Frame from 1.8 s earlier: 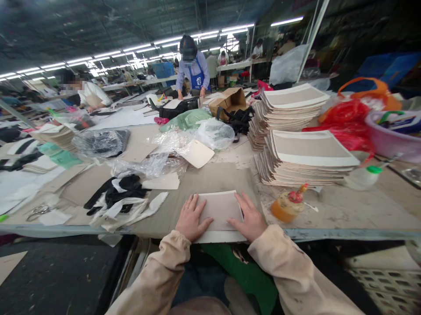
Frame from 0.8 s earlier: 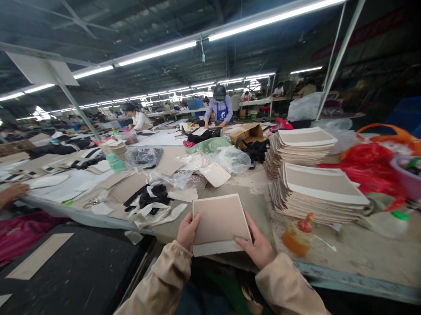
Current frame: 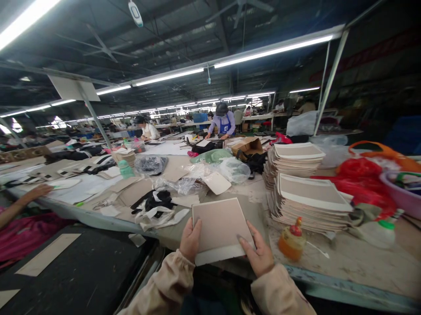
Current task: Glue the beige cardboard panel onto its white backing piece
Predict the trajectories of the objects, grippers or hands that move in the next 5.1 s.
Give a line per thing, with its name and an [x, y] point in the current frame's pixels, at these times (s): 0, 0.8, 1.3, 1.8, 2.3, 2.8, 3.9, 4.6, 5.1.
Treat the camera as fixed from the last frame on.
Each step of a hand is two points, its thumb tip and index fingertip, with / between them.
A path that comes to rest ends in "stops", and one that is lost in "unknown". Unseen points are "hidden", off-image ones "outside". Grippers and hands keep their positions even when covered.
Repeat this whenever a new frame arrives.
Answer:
beige panel glued on white backing: [221, 229] [242, 235] [241, 233] [233, 225] [233, 233] [237, 231] [233, 229] stops
left hand: [201, 219]/[201, 215] [222, 244]/[223, 238] [219, 239]/[219, 243] [216, 229]/[215, 227] [216, 236]/[213, 235] [220, 237]/[217, 237] [219, 234]/[219, 236] [218, 235]/[217, 238] [218, 236]/[216, 238]
right hand: [242, 238]/[246, 222] [265, 228]/[258, 225] [268, 229]/[257, 226] [258, 234]/[246, 236] [258, 240]/[248, 247] [260, 240]/[255, 249] [254, 235]/[248, 235] [252, 239]/[248, 242] [250, 239]/[247, 243]

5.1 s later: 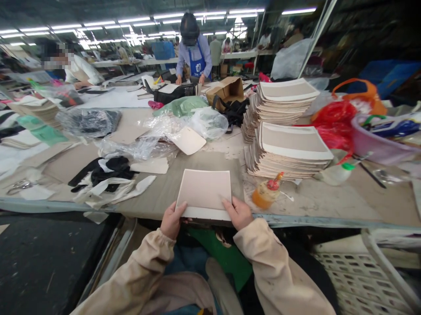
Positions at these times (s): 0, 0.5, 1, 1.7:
left hand: [188, 203]/[188, 204] [187, 206]/[188, 207] [187, 211]/[188, 214] [184, 205]/[187, 211]

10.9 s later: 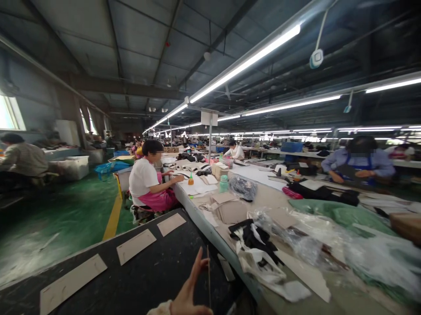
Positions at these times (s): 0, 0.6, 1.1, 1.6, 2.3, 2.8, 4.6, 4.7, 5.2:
beige cardboard panel: [209, 278] outside outside outside outside outside outside outside outside
left hand: outside/[201, 250] outside/[319, 273] outside/[379, 306] outside outside outside outside outside outside

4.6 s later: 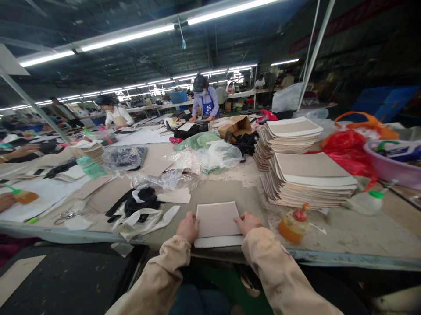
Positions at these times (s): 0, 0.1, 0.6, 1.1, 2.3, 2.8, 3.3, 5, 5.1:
beige cardboard panel: [218, 220] [218, 221] [215, 217] [223, 219] [225, 217] [223, 231] [227, 238] [208, 216] [202, 212]
white backing piece: [219, 240] [219, 240] [216, 241] [226, 244] [226, 246] [224, 257] hidden hidden hidden
left hand: [197, 220]/[195, 219] [198, 220]/[194, 216] [198, 213]/[194, 217] [203, 219]/[199, 219] [207, 238]/[207, 234] [201, 235]/[213, 232] [210, 247]/[218, 244] [194, 230]/[202, 215] [194, 227]/[199, 215]

